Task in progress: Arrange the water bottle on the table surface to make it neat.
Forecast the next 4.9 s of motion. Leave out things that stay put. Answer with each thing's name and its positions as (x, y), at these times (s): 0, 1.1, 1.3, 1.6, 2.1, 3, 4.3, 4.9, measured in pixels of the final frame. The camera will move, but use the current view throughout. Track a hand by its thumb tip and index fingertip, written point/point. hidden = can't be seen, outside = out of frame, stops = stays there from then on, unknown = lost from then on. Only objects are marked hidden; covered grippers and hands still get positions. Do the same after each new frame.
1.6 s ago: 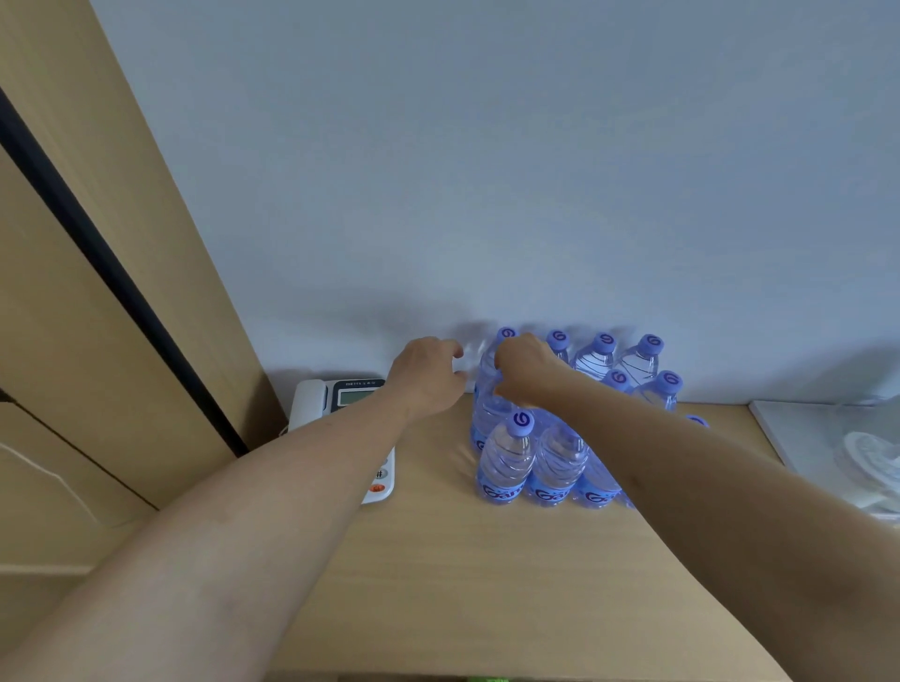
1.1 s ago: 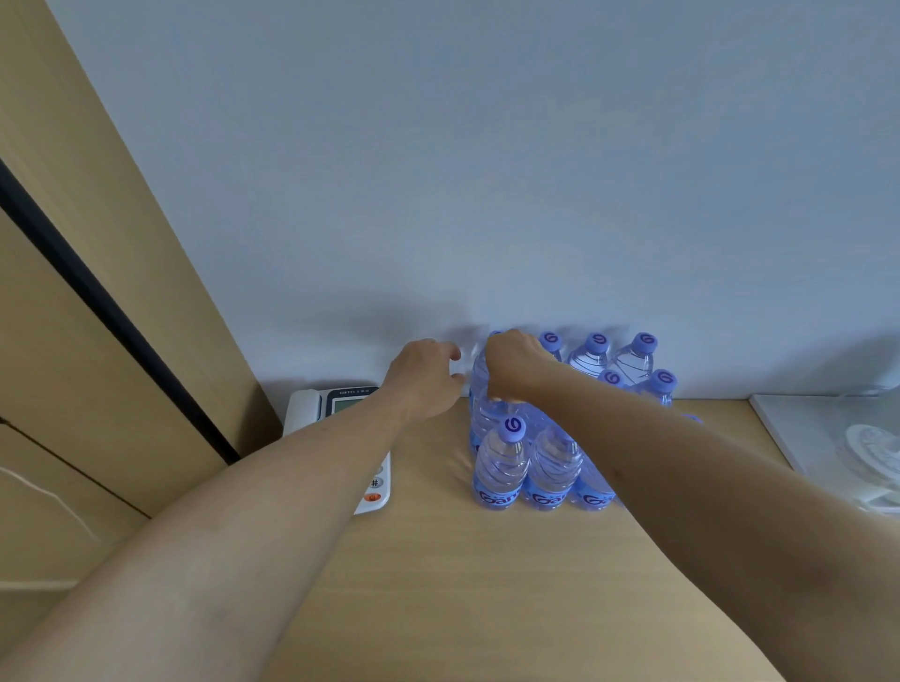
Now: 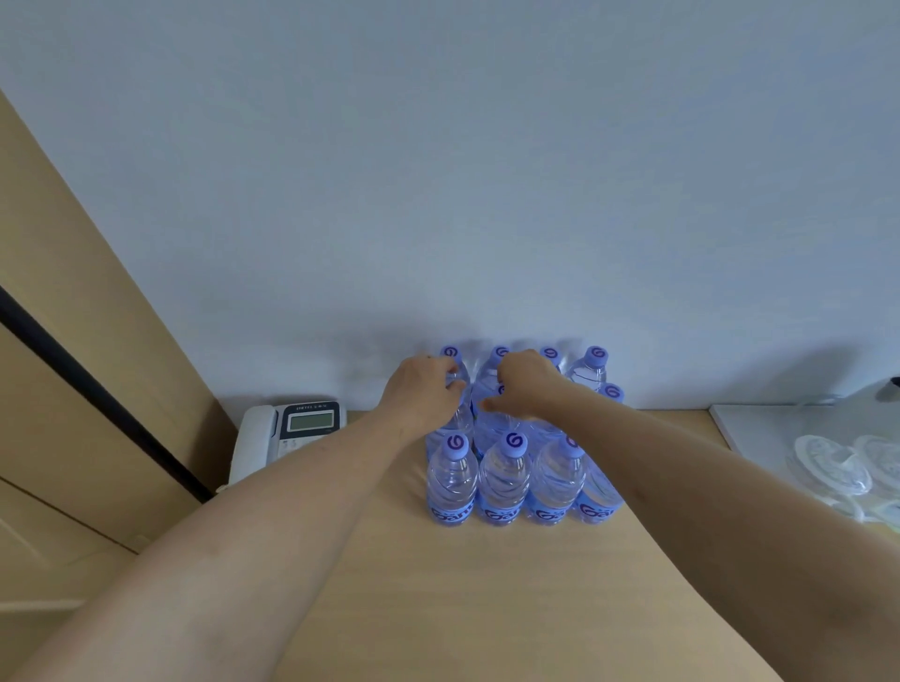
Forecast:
clear water bottle with blue cap: (543, 430) (543, 430) (543, 430) (543, 430) (543, 430) (543, 430) (567, 422) (556, 420)
left hand: (457, 377)/(454, 369) (461, 376)/(458, 374) (460, 377)/(457, 375) (457, 379)/(454, 381) (459, 378)/(452, 376) (460, 378)/(454, 372) (514, 370)/(506, 367) (515, 371)/(507, 364)
right hand: (489, 401)/(511, 403) (514, 400)/(501, 390) (489, 408)/(510, 404) (508, 403)/(512, 393) (522, 391)/(499, 384) (504, 401)/(509, 399) (551, 403)/(574, 389) (567, 392)/(545, 387)

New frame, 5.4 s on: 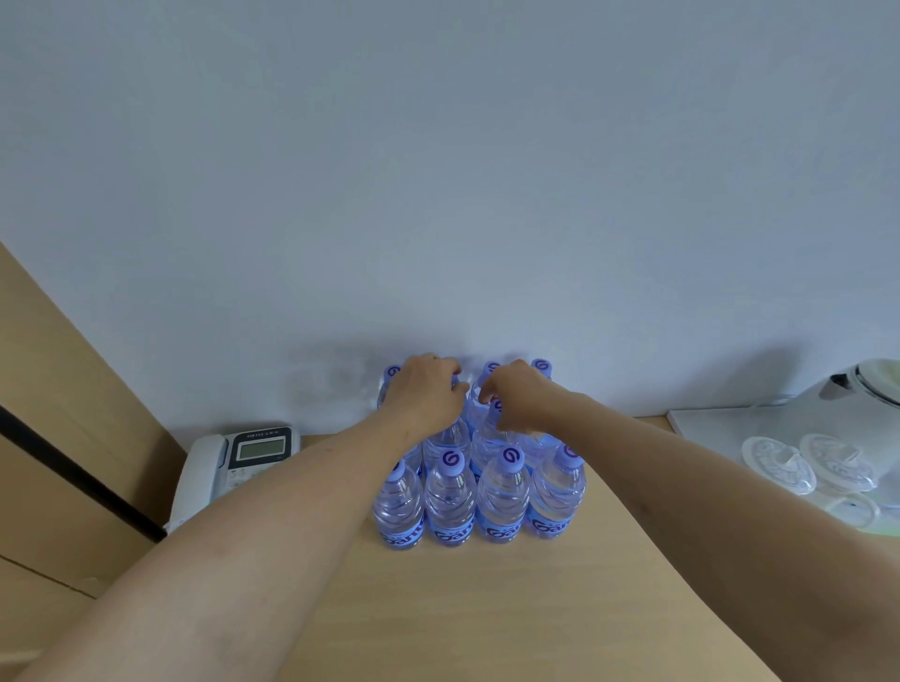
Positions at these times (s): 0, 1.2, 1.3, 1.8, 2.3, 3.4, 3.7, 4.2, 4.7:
left hand: (462, 379)/(456, 372) (495, 379)/(486, 375) (495, 379)/(485, 373) (493, 381)/(485, 372) (495, 378)/(488, 369) (487, 363)/(484, 357) (482, 360)/(482, 350) (482, 356)/(481, 346) (480, 357)/(475, 345)
right hand: (503, 415)/(483, 400) (551, 416)/(563, 404) (559, 415)/(564, 402) (550, 420)/(565, 405) (562, 413)/(550, 403) (535, 374)/(545, 372) (532, 377)/(531, 365) (530, 381)/(550, 365) (527, 370)/(543, 362)

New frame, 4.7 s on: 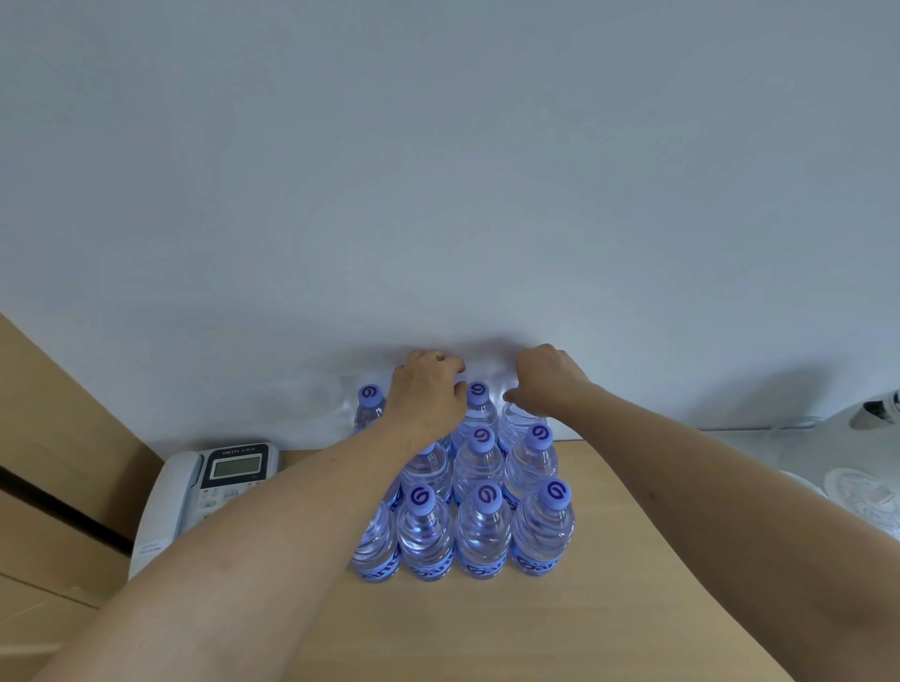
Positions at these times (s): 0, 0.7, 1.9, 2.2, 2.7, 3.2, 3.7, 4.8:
clear water bottle with blue cap: (520, 418) (520, 416) (509, 400) stops
left hand: (461, 378)/(458, 364) (458, 375)/(456, 360) (424, 371)/(424, 359) (406, 373)/(409, 365) (411, 375)/(415, 366) (413, 376)/(415, 361) (406, 375)/(409, 360) (407, 385)/(409, 367)
right hand: (515, 392)/(531, 385) (535, 391)/(524, 383) (477, 390)/(479, 385) (470, 392)/(474, 387) (468, 397)/(478, 389) (479, 396)/(477, 390) (479, 396)/(481, 393) (484, 394)/(485, 396)

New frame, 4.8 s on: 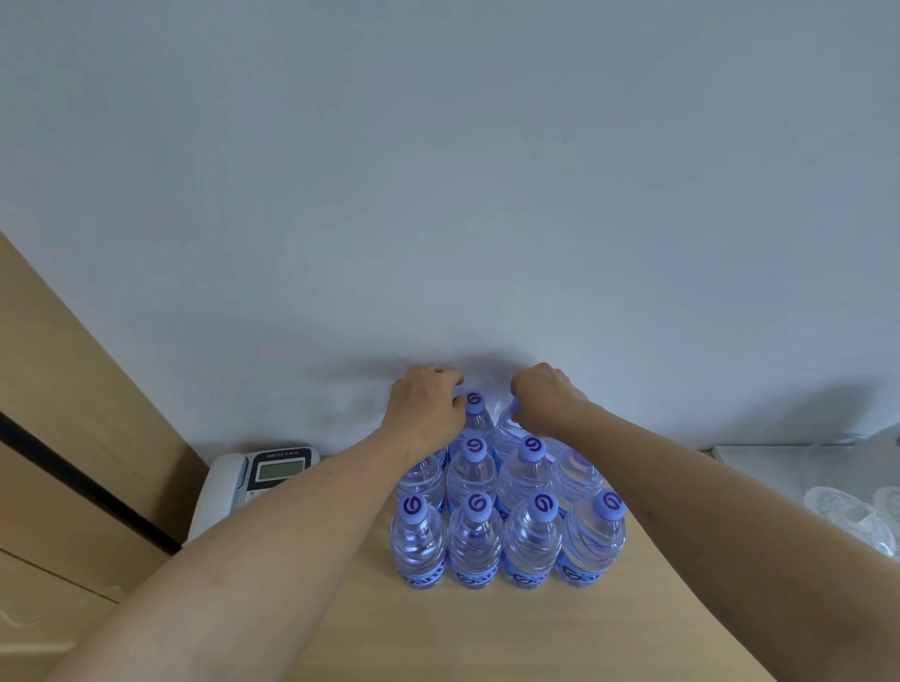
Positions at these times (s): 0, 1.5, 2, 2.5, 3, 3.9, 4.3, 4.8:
clear water bottle with blue cap: (516, 425) (486, 412) stops
clear water bottle with blue cap: (474, 420) (455, 425) (444, 426) (435, 426) (429, 427) (405, 427) (366, 424) (366, 424)
left hand: (459, 393)/(457, 376) (428, 386)/(427, 372) (418, 385)/(419, 372) (410, 386)/(414, 372) (409, 388)/(412, 377) (400, 387)/(402, 373) (396, 387)/(401, 371) (371, 390)/(375, 378)
right hand: (531, 403)/(533, 406) (468, 409)/(481, 402) (462, 407)/(478, 403) (475, 403)/(475, 404) (467, 407)/(474, 406) (470, 407)/(472, 402) (410, 386)/(433, 386) (400, 399)/(420, 401)

